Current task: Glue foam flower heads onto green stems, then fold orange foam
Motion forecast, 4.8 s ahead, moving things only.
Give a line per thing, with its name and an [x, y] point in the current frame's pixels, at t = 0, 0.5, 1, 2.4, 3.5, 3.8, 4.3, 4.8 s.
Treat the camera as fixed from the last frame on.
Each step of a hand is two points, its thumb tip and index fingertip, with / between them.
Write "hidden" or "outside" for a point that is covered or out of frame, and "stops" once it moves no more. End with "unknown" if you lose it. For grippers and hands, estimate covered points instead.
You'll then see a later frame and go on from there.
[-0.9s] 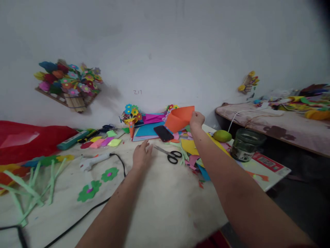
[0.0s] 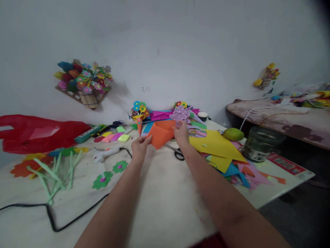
orange foam sheet: [161, 134] [160, 141] [157, 142] [157, 135] [155, 137] [150, 134] [141, 144] [151, 145]
left hand: [152, 136]/[151, 137] [153, 136]/[153, 139] [151, 135]/[149, 140] [148, 137]/[147, 144] [145, 139]/[145, 143] [142, 134]/[141, 141] [122, 131]/[124, 134] [128, 131]/[131, 134]
right hand: [175, 126]/[176, 120] [160, 131]/[161, 132] [154, 134]/[154, 131] [150, 143]/[148, 142] [147, 144]/[146, 144] [145, 149]/[145, 148] [147, 145]/[153, 150] [155, 132]/[153, 133]

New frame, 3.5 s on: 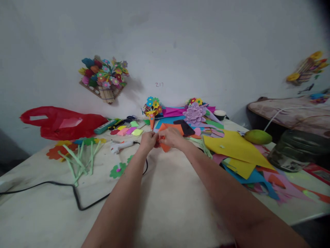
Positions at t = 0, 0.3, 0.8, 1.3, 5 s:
orange foam sheet: [168, 133] [164, 130] [154, 139] [164, 141] hidden
left hand: [159, 135]/[158, 139] [156, 129]/[154, 136] [136, 125]/[139, 128] [142, 126]/[145, 128] unknown
right hand: [160, 140]/[159, 140] [159, 145]/[158, 144] [162, 141]/[167, 146] [168, 129]/[166, 129] [181, 134]/[183, 137]

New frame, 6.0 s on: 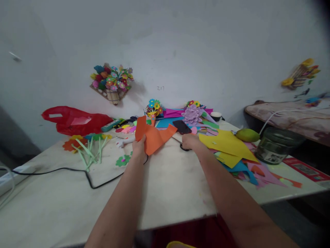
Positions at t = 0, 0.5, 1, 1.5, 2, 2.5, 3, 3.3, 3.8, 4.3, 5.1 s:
orange foam sheet: [153, 137] [143, 135] [145, 135] [145, 136] [147, 136] [147, 136] [147, 136] [151, 136] [151, 135] [156, 137] [159, 138]
black-handled scissors: [181, 144] [182, 142] [172, 144] [173, 143] [171, 143] [171, 143] [172, 144] [170, 142] [171, 141] stops
left hand: [147, 135]/[144, 133] [141, 135]/[138, 133] [144, 136]/[143, 133] [143, 137]/[142, 134] [146, 137]/[145, 134] [146, 137]/[145, 134] [147, 136]/[145, 133] [151, 136]/[150, 134] [151, 136]/[150, 132] [156, 137]/[155, 134] [160, 138]/[159, 136]
right hand: [184, 146]/[183, 142] [178, 143]/[181, 147] [171, 140]/[169, 147] [169, 141]/[171, 145] [169, 140]/[169, 146] [167, 142]/[172, 147] [168, 143]/[165, 139] [169, 140]/[171, 147] [166, 139]/[170, 145] [167, 138]/[169, 144] unknown

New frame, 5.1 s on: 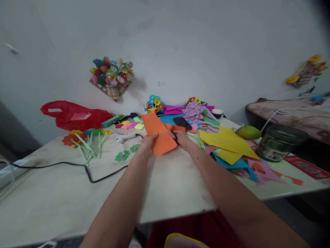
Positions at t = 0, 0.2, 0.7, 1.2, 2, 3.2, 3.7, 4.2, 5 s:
orange foam sheet: [158, 134] [158, 134] [143, 129] [145, 129] [144, 128] [159, 134] [162, 139] stops
black-handled scissors: [173, 136] [173, 136] [169, 142] [169, 147] stops
orange foam offcut: [176, 128] [176, 128] [176, 128] [169, 130] [227, 130] [223, 132] stops
left hand: [160, 134]/[159, 132] [158, 134]/[158, 132] [143, 130]/[142, 127] [147, 131]/[145, 128] [145, 129]/[144, 128] [135, 128]/[135, 130] [123, 142]/[116, 137] unknown

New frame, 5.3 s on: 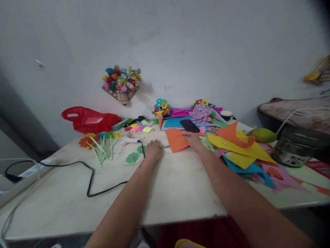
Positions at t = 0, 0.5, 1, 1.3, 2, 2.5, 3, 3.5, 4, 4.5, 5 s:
orange foam sheet: [177, 140] [169, 150] [171, 142] [175, 144] [166, 142] [166, 143] stops
left hand: [162, 146]/[160, 142] [154, 146]/[154, 140] [160, 146]/[161, 140] [158, 146]/[164, 142] [162, 146]/[160, 148] [165, 149]/[162, 148] [164, 148]/[163, 148] [164, 148]/[163, 149] [164, 148]/[163, 149] [164, 148]/[163, 150] [151, 135]/[154, 135]
right hand: [184, 138]/[181, 136] [173, 144]/[170, 141] [178, 136]/[176, 133] [179, 138]/[176, 135] [169, 148]/[169, 145] [171, 148]/[171, 147] [169, 147]/[169, 147] [170, 147]/[171, 147] [170, 147]/[172, 147] [170, 147]/[172, 148] [174, 139]/[175, 141]

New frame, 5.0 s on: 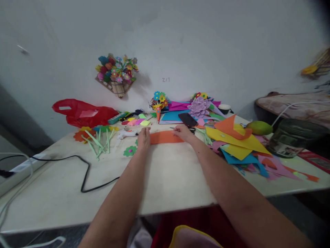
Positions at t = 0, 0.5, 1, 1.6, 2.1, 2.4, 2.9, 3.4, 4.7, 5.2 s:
orange foam sheet: [165, 137] [162, 137] [161, 126] [167, 133] [167, 134] [167, 132] [160, 131] [161, 128] [175, 115] [163, 117]
left hand: [148, 128]/[151, 128] [150, 130]/[153, 131] [140, 128]/[140, 124] [149, 126]/[150, 127] [158, 133]/[156, 131] [156, 131]/[156, 132] [151, 129]/[150, 125] [153, 130]/[152, 124] [177, 144]/[172, 139] [159, 132]/[160, 124]
right hand: [171, 132]/[173, 134] [171, 142]/[171, 141] [172, 130]/[175, 133] [173, 127]/[175, 128] unknown

